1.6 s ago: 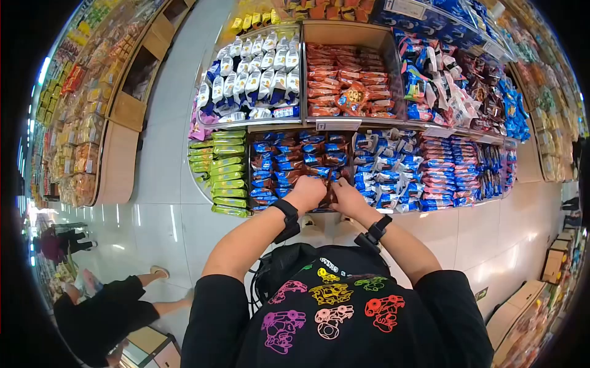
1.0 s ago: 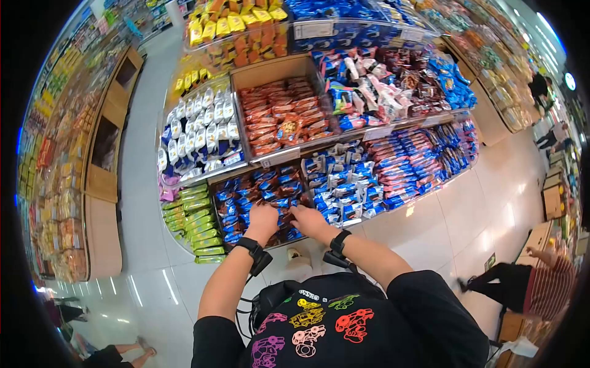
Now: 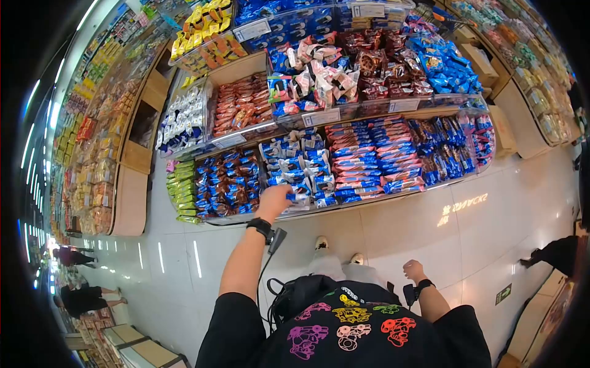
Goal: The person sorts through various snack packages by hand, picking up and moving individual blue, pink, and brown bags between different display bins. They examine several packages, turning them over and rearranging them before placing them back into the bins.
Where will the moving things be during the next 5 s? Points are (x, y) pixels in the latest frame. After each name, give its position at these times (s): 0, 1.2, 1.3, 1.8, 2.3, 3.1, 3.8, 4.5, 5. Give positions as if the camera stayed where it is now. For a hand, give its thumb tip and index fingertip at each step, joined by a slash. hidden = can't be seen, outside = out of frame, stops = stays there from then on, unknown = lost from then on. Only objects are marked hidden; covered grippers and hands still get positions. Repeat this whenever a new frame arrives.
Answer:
blue and white snack packet: (298, 198) (267, 152) (279, 182) (293, 198) (296, 200) hidden hidden hidden hidden
left hand: (290, 203)/(289, 192) (269, 170)/(268, 159) (276, 191)/(277, 183) (285, 208)/(286, 205) (286, 208)/(285, 206) (297, 209)/(294, 206) (367, 198)/(361, 188) (495, 148)/(490, 144) (483, 157)/(475, 154)
right hand: (404, 265)/(404, 266) (298, 207)/(297, 201) (299, 209)/(299, 205) (307, 205)/(303, 201) (305, 203)/(304, 200) (307, 209)/(308, 206) (458, 265)/(461, 265) (519, 224)/(518, 224) (527, 191)/(528, 193)

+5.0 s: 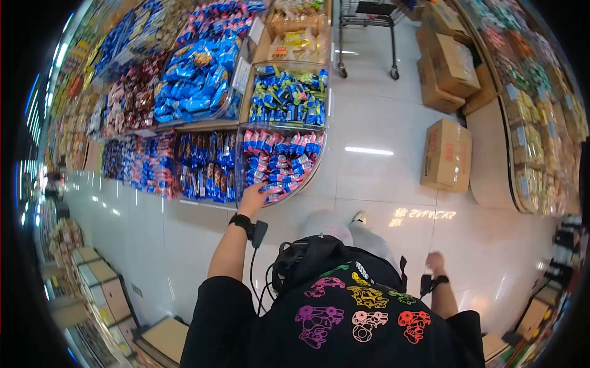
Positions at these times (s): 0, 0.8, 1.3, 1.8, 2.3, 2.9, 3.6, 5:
left hand: (271, 192)/(265, 184) (264, 180)/(261, 170) (276, 202)/(272, 193) (274, 162)/(266, 162) (289, 144)/(279, 141) (293, 182)/(283, 174) (273, 126)/(268, 125) (307, 112)/(300, 113)
right hand: (423, 259)/(423, 262) (283, 151)/(274, 145) (284, 145)/(274, 140) (308, 148)/(300, 142) (332, 148)/(326, 144) (301, 167)/(291, 163) (377, 97)/(372, 93) (268, 104)/(263, 106)

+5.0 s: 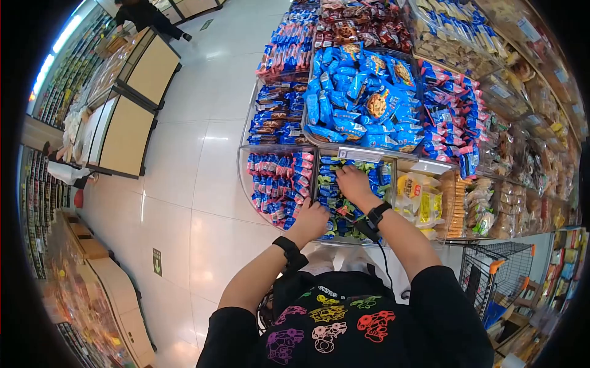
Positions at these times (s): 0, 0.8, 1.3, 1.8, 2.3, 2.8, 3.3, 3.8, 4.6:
pink and blue snack packet: hidden hidden hidden hidden (362, 199) (381, 230) (379, 233) (364, 240) (370, 239)
left hand: (324, 225)/(324, 217) (320, 224)/(319, 220) (324, 232)/(321, 221) (322, 221)/(324, 218) (320, 223)/(321, 217) (325, 194)/(327, 190) stops
right hand: (342, 181)/(340, 174) (345, 202)/(348, 189) (345, 213)/(343, 200) (338, 195)/(338, 181) (370, 198)/(371, 195) (382, 228)/(383, 227) (376, 231)/(376, 230) (364, 236)/(363, 234) (374, 253)/(374, 231)

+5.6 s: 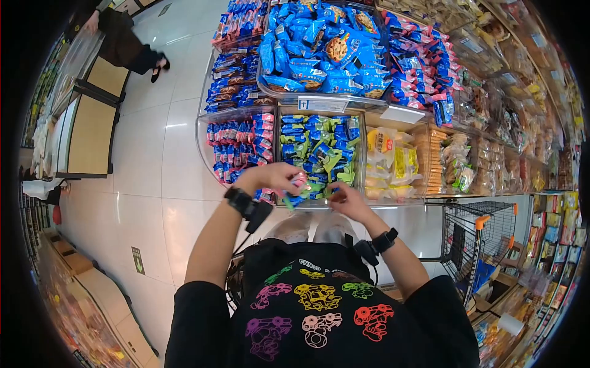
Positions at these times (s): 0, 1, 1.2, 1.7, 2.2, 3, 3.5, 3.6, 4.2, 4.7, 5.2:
pink and blue snack packet: (298, 182) (292, 214) (326, 230) (338, 242) (286, 235) (231, 243) (223, 186) (225, 181) (231, 150) stops
green and blue snack packet: hidden (332, 195) (336, 214) (339, 228) (322, 221) (329, 221) (320, 195) (315, 192) hidden hidden hidden
left hand: (300, 192)/(302, 184) (298, 220)/(297, 212) (325, 214)/(332, 214) (343, 233)/(340, 222) (268, 215)/(297, 222) (235, 250)/(240, 241) (224, 201)/(224, 181) (226, 192)/(225, 173) (229, 155)/(228, 148) (223, 146)/(226, 152) (224, 142)/(228, 146)
right hand: (329, 204)/(329, 186) (333, 201)/(333, 195) (347, 227)/(347, 218) (354, 243)/(355, 236) (334, 220)/(334, 220) (337, 222)/(332, 222) (316, 196)/(321, 195) (310, 193)/(317, 186) (252, 162)/(253, 151) (256, 153)/(265, 147) (257, 162)/(258, 159)

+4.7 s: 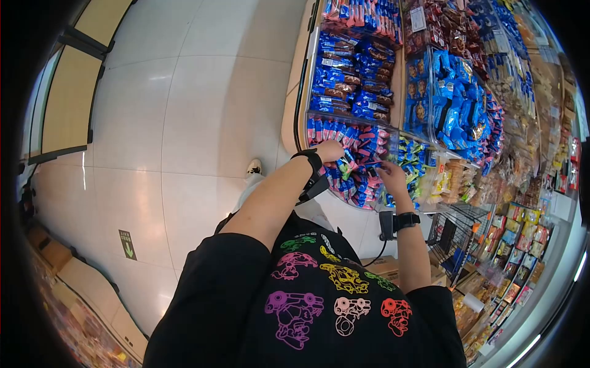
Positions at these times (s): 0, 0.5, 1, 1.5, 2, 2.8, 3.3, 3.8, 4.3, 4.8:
pink and blue snack packet: (347, 159) (345, 160) (392, 178) (409, 223) (403, 190) (399, 199) (397, 204) (392, 217) (404, 209) (399, 215)
left hand: (340, 153)/(339, 159) (342, 150)/(339, 151) (393, 175)/(392, 170) (404, 220)/(405, 217) (396, 195)/(399, 192) (390, 185)/(392, 177) (398, 212)/(390, 197) (395, 224)/(387, 211) (407, 215)/(401, 201) (398, 223)/(392, 208)
right hand: (376, 169)/(380, 163) (373, 176)/(373, 173) (389, 203)/(396, 187) (409, 228)/(412, 221) (402, 195)/(407, 188) (397, 209)/(401, 198) (403, 200)/(403, 192) (396, 179)/(404, 168) (416, 196)/(417, 188) (417, 196)/(420, 189)

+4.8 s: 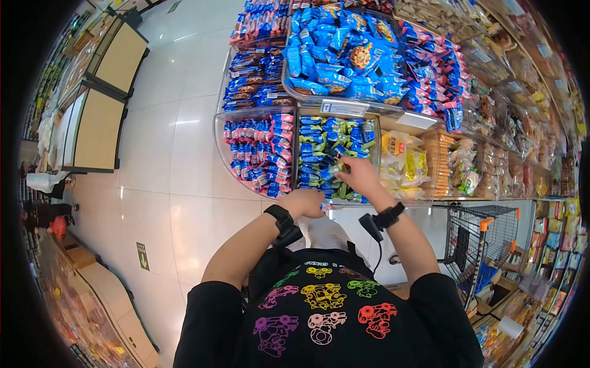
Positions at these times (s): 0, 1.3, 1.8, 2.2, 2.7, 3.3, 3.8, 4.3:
pink and blue snack packet: (325, 206) (319, 176) (299, 180) (312, 190) (318, 194) (318, 190) (301, 194) (301, 190)
left hand: (320, 214)/(318, 198) (320, 179)/(315, 171) (291, 173)/(289, 173) (316, 198)/(312, 189) (325, 199)/(317, 190) (319, 198)/(316, 190) (302, 189)/(298, 192) (301, 187)/(300, 188)
right hand: (339, 177)/(342, 168) (350, 195)/(351, 189) (311, 188)/(309, 172) (316, 182)/(316, 170) (341, 170)/(342, 148) (340, 173)/(348, 158) (316, 196)/(314, 182) (324, 190)/(327, 183)

